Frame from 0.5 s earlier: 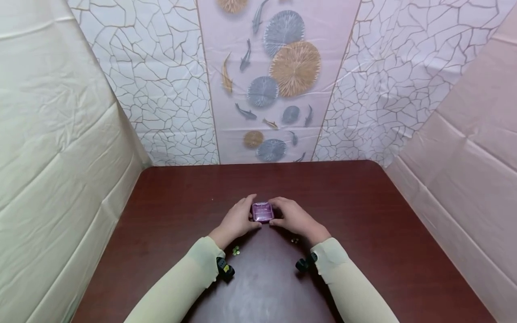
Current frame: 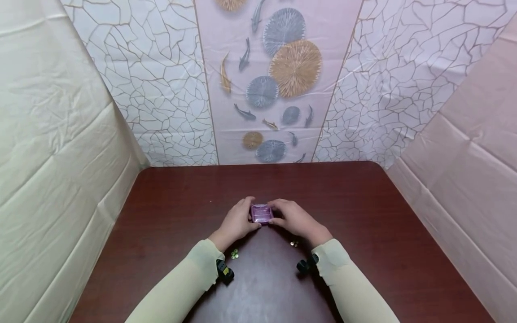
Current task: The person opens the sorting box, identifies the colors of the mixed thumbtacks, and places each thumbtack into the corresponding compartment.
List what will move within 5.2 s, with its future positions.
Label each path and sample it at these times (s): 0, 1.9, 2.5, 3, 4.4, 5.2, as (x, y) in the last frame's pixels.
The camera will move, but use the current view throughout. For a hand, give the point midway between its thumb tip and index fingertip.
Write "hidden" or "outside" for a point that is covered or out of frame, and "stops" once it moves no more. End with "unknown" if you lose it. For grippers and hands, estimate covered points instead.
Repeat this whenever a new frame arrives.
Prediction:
gold thumbtack: hidden hidden (293, 232) (268, 215) (264, 219) (264, 219)
left hand: (263, 211) (238, 220) (236, 224) (238, 227) (239, 230) (240, 233)

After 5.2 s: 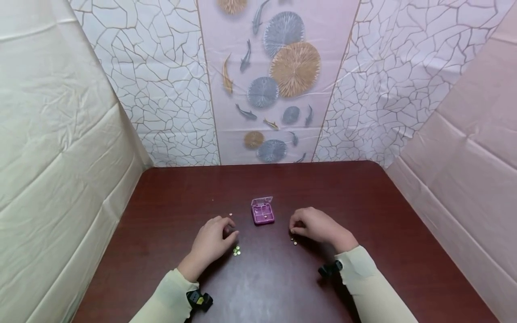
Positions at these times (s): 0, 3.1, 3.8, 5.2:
gold thumbtack: (292, 231) hidden (267, 217) (270, 216)

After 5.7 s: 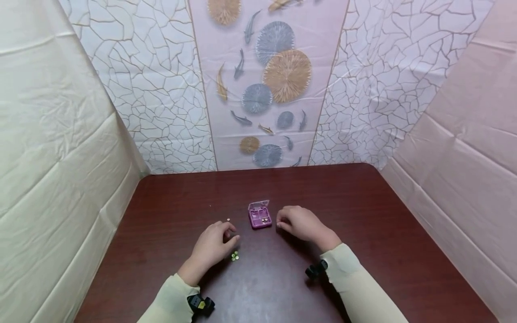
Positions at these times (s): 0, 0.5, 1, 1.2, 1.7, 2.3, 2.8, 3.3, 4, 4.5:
gold thumbtack: (278, 224) (266, 219) stops
green thumbtack: (236, 253) (236, 253) (236, 253) (236, 253) (236, 253) (236, 253) (236, 251) (235, 251) (240, 244) (245, 235)
left hand: (243, 234) (239, 237) (239, 237) (237, 237) (236, 242) (238, 247) (242, 250) (240, 251) (244, 243) (250, 234)
right hand: (283, 224) (271, 217) (272, 216) (279, 211) (297, 212) (297, 222) (296, 221) (295, 222) (289, 227) (289, 228)

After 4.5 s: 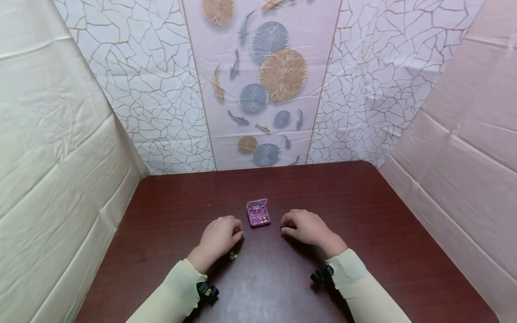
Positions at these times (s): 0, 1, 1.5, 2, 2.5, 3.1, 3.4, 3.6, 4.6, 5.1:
green thumbtack: (242, 233) (252, 219) (253, 218) (255, 222) (255, 222) (255, 222) (255, 222) (255, 222) hidden hidden
green thumbtack: (232, 258) (232, 258) (232, 258) (232, 258) (232, 257) (232, 256) (232, 254) (235, 239) (256, 222) (256, 222)
left hand: (247, 232) (257, 219) (258, 217) (256, 218) (242, 253) (237, 255) (236, 253) (241, 239) (263, 220) (264, 221)

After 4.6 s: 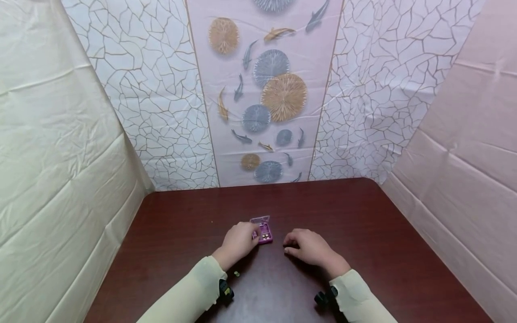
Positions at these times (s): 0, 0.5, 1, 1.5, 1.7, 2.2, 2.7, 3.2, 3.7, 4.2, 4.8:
green thumbtack: (235, 272) (235, 272) (235, 272) (235, 272) (239, 271) (237, 269) (235, 268) (244, 245) (256, 237) stops
left hand: (265, 235) (266, 236) (259, 245) (246, 264) (245, 267) (243, 267) (239, 268) (250, 246) (262, 235) (263, 235) (258, 243)

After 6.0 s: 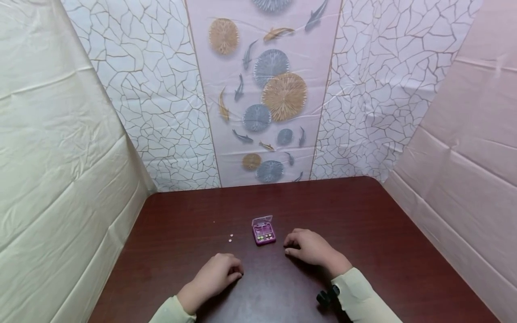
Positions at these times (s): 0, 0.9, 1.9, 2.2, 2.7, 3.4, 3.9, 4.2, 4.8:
green thumbtack: (242, 274) (257, 237) stops
orange thumbtack: hidden hidden hidden hidden hidden (298, 229) (297, 229) (297, 228) (279, 227)
left hand: (247, 273) (263, 236) unknown
right hand: (290, 247) (289, 247) (290, 247) (291, 247) (291, 244) (306, 229) (301, 229) (302, 229) (283, 226)

